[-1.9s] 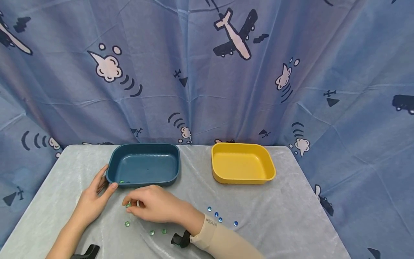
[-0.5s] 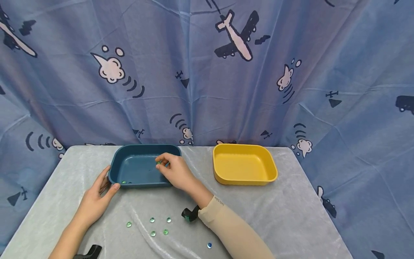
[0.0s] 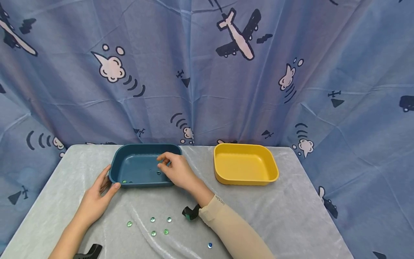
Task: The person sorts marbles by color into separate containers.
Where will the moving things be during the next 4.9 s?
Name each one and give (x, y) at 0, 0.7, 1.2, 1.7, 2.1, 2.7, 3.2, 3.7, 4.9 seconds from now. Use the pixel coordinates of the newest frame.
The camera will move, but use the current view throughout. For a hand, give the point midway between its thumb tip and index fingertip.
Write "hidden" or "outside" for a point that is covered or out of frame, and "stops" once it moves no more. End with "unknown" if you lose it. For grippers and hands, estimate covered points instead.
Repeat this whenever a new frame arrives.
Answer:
right hand: (164, 163) (160, 167) (153, 175) (145, 190) (136, 203) (132, 219) (132, 225) (131, 228) (134, 225)

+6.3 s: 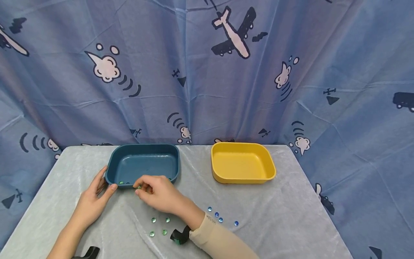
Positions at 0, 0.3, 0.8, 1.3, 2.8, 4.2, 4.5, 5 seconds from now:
green glass marble: (139, 187) (145, 180) (154, 168) (162, 162) (123, 182) stops
right hand: (142, 190) (147, 183) (156, 170) (165, 163) (164, 170) (170, 211) (174, 216) (174, 221)

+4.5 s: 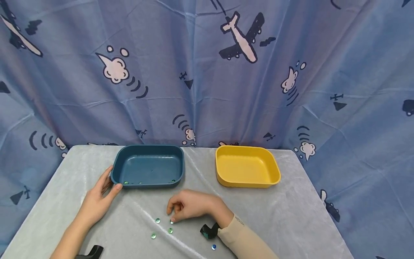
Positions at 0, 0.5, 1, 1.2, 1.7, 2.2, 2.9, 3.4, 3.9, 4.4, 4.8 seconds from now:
green glass marble: (171, 222) (172, 221) (172, 216) (171, 216) (168, 209) (166, 192) (166, 171) (172, 164) (136, 181) stops
right hand: (178, 218) (178, 223) (177, 221) (177, 220) (174, 211) (170, 195) (170, 174) (176, 165) (178, 165) (176, 169) (177, 171)

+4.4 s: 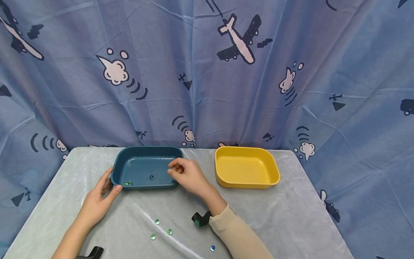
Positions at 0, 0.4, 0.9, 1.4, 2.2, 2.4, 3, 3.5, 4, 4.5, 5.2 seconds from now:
green glass marble: (157, 222) (157, 222) (157, 222) (157, 222) (157, 222) (157, 222) (157, 220) (157, 220) (157, 220) (155, 217) (156, 204)
right hand: (176, 170) (176, 172) (173, 185) (165, 202) (162, 216) (162, 218) (163, 222) (163, 222) (163, 224) (162, 219) (163, 206)

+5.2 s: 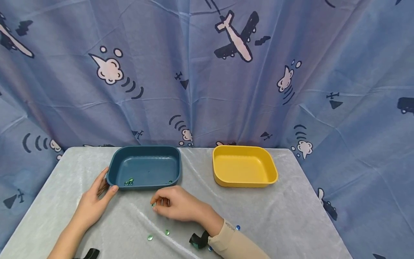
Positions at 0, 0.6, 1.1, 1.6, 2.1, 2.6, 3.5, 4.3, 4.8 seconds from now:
green glass marble: (153, 205) (159, 190) (164, 182) (171, 172) (173, 169) (141, 183) stops
right hand: (160, 207) (165, 192) (170, 184) (176, 174) (178, 171) (178, 171) (174, 180) (171, 209) (173, 230)

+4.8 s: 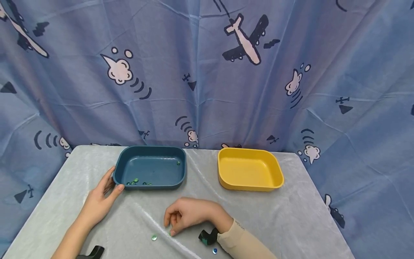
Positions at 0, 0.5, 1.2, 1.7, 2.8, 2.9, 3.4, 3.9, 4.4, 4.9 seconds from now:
green glass marble: (171, 232) (170, 233) (169, 231) (166, 225) (167, 190) (169, 187) (176, 177) (178, 176) (156, 180) (156, 180)
right hand: (177, 231) (179, 234) (177, 233) (174, 226) (174, 193) (175, 190) (183, 178) (184, 177) (184, 178) (181, 180)

